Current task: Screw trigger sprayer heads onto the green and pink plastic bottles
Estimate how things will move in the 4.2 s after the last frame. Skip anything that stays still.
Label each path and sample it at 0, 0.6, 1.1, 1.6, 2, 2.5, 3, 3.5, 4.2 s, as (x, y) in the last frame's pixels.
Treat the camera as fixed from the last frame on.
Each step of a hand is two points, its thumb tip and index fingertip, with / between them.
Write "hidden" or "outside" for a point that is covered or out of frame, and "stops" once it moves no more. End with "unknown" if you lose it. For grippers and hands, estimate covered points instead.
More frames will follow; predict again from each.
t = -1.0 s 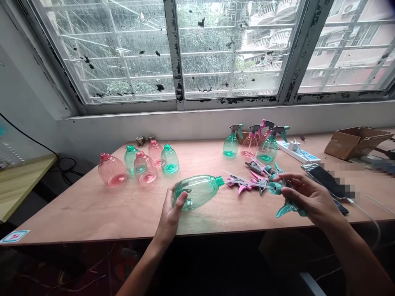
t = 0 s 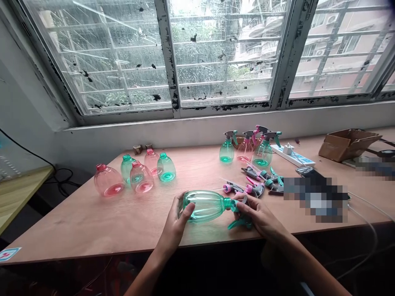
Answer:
green translucent plastic bottle: (206, 206) (210, 209) (213, 208) (212, 209) (212, 208) (212, 210) (211, 211) (212, 211) (212, 216)
teal and grey trigger sprayer head: (243, 209) (247, 213) (249, 210) (249, 211) stops
left hand: (193, 202)/(193, 194) (199, 211)/(193, 191) (208, 227)/(192, 188) (211, 230)/(194, 188) (210, 228)/(193, 188) (210, 231)/(193, 189) (208, 230)/(193, 189) (209, 230)/(197, 191) (209, 238)/(196, 193)
right hand: (238, 206)/(234, 204) (235, 216)/(234, 207) (235, 214)/(235, 205) (237, 211)/(235, 207) (237, 210)/(236, 206) (236, 211)/(236, 206) (235, 212)/(235, 207) (236, 214)/(236, 210) (238, 214)/(236, 213)

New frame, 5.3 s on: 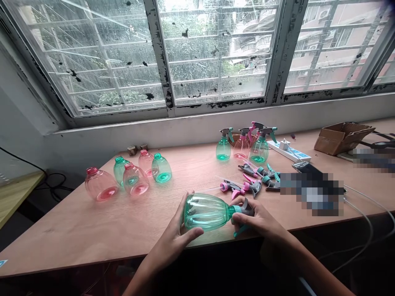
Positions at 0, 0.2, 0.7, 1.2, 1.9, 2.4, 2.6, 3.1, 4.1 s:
left hand: (202, 227)/(188, 190) (203, 230)/(187, 190) (203, 231)/(186, 190) (206, 237)/(186, 190) (205, 234)/(189, 191) (204, 235)/(189, 192) (204, 234)/(187, 190) (204, 231)/(191, 191) (202, 227)/(188, 190)

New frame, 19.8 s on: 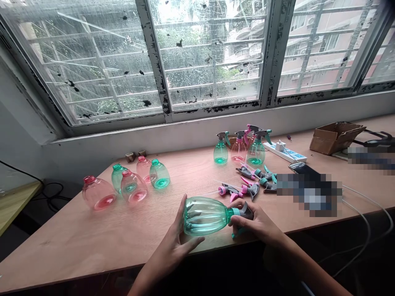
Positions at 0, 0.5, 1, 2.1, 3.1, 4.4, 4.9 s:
left hand: (202, 235)/(183, 195) (203, 237)/(185, 197) (202, 237)/(186, 197) (206, 247)/(192, 200) (200, 233)/(188, 197) (195, 230)/(186, 198) (200, 233)/(186, 198)

